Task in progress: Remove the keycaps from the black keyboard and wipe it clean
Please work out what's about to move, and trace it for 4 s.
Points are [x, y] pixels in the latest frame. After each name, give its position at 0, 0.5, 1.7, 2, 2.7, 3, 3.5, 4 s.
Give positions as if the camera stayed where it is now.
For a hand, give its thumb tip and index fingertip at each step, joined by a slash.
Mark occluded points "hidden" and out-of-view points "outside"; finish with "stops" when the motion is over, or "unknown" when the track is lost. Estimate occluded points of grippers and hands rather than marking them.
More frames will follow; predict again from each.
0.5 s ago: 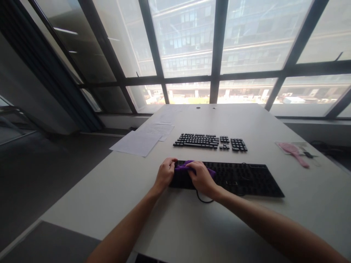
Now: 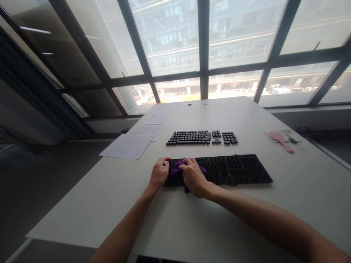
purple cloth: [184, 168] [178, 186] [182, 170] [188, 158] [184, 170] [203, 162] [182, 175] [213, 164]
right hand: [183, 171]/[177, 171] [173, 195]/[170, 197] [176, 177]/[171, 173] [187, 159]/[183, 158] [185, 176]/[179, 174] [209, 166]/[201, 165] [183, 184]/[176, 181] [219, 167]/[210, 164]

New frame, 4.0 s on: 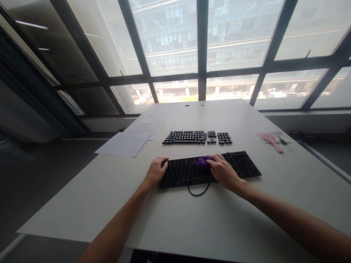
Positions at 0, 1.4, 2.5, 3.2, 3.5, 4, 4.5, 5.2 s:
purple cloth: [206, 163] [204, 166] [203, 169] [230, 168] [237, 167] [230, 170] [231, 162] [241, 155]
left hand: [167, 163]/[169, 160] [167, 161]/[170, 159] [194, 183]/[199, 167] stops
right hand: [212, 166]/[204, 163] [211, 170]/[202, 166] [209, 171]/[200, 171] [240, 168]/[230, 167] [244, 166]/[236, 168] [238, 172]/[232, 178] [241, 167]/[229, 162] [250, 157]/[241, 150]

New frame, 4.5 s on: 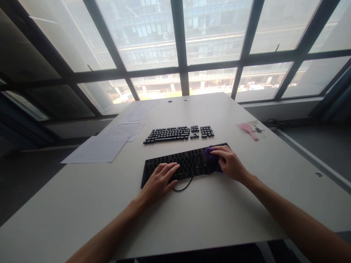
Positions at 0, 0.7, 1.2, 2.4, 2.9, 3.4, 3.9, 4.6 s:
purple cloth: [213, 155] [222, 146] [187, 159] [245, 162] [258, 154] [263, 150] [273, 154] [273, 154]
left hand: [176, 180]/[180, 165] [175, 179]/[180, 166] [175, 179]/[172, 158] [244, 146]/[243, 145] [281, 164]/[273, 164] [277, 159]/[271, 148] [263, 156]/[266, 142] [146, 176]/[149, 170]
right hand: [220, 158]/[209, 155] [229, 148]/[221, 143] [178, 168]/[170, 162] [270, 152]/[265, 153] [297, 158]/[283, 155] [277, 155]/[275, 148] [262, 147]/[256, 140] [228, 153]/[227, 150]

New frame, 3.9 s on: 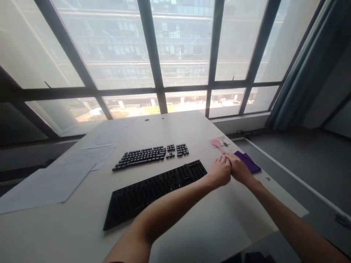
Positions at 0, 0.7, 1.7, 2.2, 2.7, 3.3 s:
black keyboard base: [161, 188] [164, 188] [158, 183] [153, 182] stops
black keycap: hidden [110, 171] [112, 171] [108, 172] [106, 172] [89, 204]
black keycap: hidden [118, 170] [118, 170] [115, 170] [114, 170] [110, 203]
left hand: [228, 171]/[229, 158] [112, 214]/[117, 204] [113, 173]/[114, 169] [112, 174]/[116, 171] [113, 174]/[115, 172] [99, 208]/[103, 207]
right hand: [227, 162]/[223, 156] [201, 171]/[201, 168] [190, 166]/[188, 163] [118, 172]/[120, 171] [115, 170]/[117, 173] [110, 205]/[110, 207]

